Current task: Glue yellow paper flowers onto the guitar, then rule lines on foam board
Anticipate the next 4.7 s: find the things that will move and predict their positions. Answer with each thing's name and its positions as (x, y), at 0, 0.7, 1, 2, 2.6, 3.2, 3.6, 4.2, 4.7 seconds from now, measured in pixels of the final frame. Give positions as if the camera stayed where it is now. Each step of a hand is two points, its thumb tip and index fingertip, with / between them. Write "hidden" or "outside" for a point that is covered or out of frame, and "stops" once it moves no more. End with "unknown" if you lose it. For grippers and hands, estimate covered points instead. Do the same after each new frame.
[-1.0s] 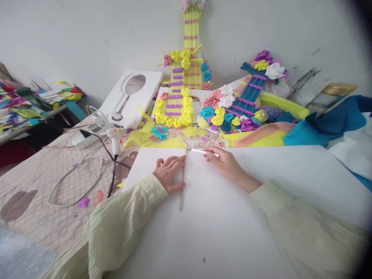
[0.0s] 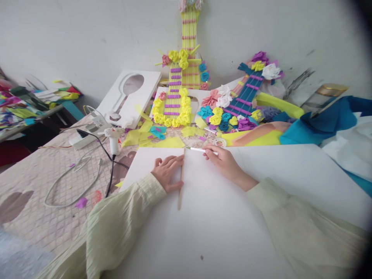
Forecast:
white pen with green tip: (202, 151) (201, 151) (201, 153) (202, 164) (202, 171) (203, 186) (204, 198) (230, 203) (297, 232)
thin wooden stick: (181, 179) (181, 179) (181, 179) (182, 178) (182, 178) (182, 177) (183, 178) (182, 178) (180, 193)
left hand: (184, 184)/(185, 164) (184, 184)/(185, 164) (184, 184)/(184, 164) (184, 184)/(184, 163) (183, 182)/(184, 165) (184, 182)/(185, 164) (184, 182)/(184, 164) (183, 182)/(185, 162) (180, 203)/(184, 175)
right hand: (206, 151)/(202, 151) (205, 151)/(202, 151) (205, 153)/(202, 154) (207, 162)/(202, 164) (207, 169)/(202, 171) (209, 184)/(203, 186) (209, 196)/(204, 198) (238, 201)/(231, 202) (327, 239)/(303, 227)

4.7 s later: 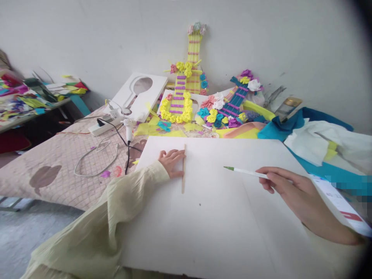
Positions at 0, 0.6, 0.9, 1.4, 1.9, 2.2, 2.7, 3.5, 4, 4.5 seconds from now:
white pen with green tip: (255, 174) (233, 179) (225, 176) (212, 171) (203, 168) (202, 168) (202, 168) (205, 187) (206, 196) (207, 208)
thin wooden stick: (184, 168) (184, 182) stops
left hand: (184, 174)/(187, 156) (186, 192)/(187, 166) stops
right hand: (266, 172)/(258, 173) (242, 177)/(235, 179) (232, 174)/(225, 176) (218, 169)/(212, 171) (208, 167)/(203, 169) (207, 167)/(203, 169) (207, 169)/(202, 170) (209, 185)/(205, 189) (212, 195)/(207, 200) (212, 206)/(207, 211)

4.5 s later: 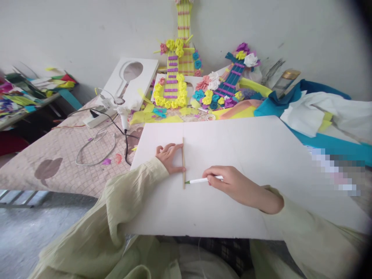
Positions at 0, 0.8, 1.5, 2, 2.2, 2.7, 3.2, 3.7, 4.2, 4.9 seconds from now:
white pen with green tip: (204, 180) (234, 170) (232, 178) (218, 189) (211, 186) (208, 184) (207, 186) (209, 196) (211, 209) (214, 224)
thin wooden stick: (184, 164) (185, 175) (184, 183) (185, 195) stops
left hand: (186, 171)/(183, 146) (186, 186)/(185, 159) (187, 197)/(186, 163) (187, 211)/(186, 174) stops
right hand: (209, 177)/(204, 183) (243, 167)/(233, 170) (241, 176)/(232, 178) (223, 187)/(217, 188) (216, 186)/(210, 186) (213, 184)/(206, 184) (212, 185)/(206, 186) (214, 194)/(207, 198) (217, 207)/(210, 212) (220, 221)/(215, 229)

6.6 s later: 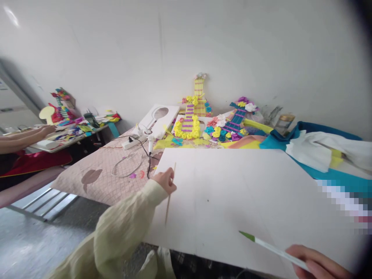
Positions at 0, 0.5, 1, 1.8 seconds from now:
white pen with green tip: hidden hidden (276, 233) (226, 251)
thin wooden stick: (170, 194) (154, 158) (152, 163) (152, 163)
left hand: (171, 185)/(173, 180) (159, 144)/(157, 145) unknown

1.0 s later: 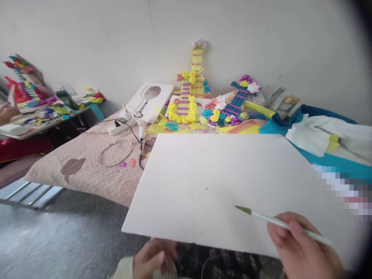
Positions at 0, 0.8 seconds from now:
white pen with green tip: (282, 225) (228, 243)
right hand: (287, 223)/(280, 228) (223, 236)/(224, 243)

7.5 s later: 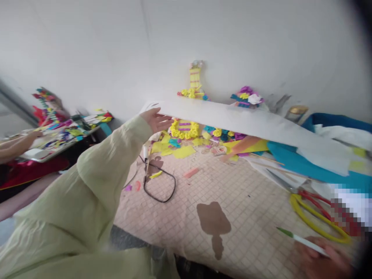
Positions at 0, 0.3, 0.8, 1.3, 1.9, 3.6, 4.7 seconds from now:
white pen with green tip: (284, 200) (266, 173) (244, 139) (228, 161) (266, 101) (306, 84) (303, 87)
large white foam board: (238, 122) (227, 127) (229, 139) (232, 141) (228, 111) (214, 121) (233, 119)
left hand: (160, 112)/(165, 114) (158, 121)/(167, 124) (160, 156)/(162, 154) (149, 186)/(151, 185) (162, 183)/(165, 183) (183, 144)/(182, 145) (322, 195)/(313, 197)

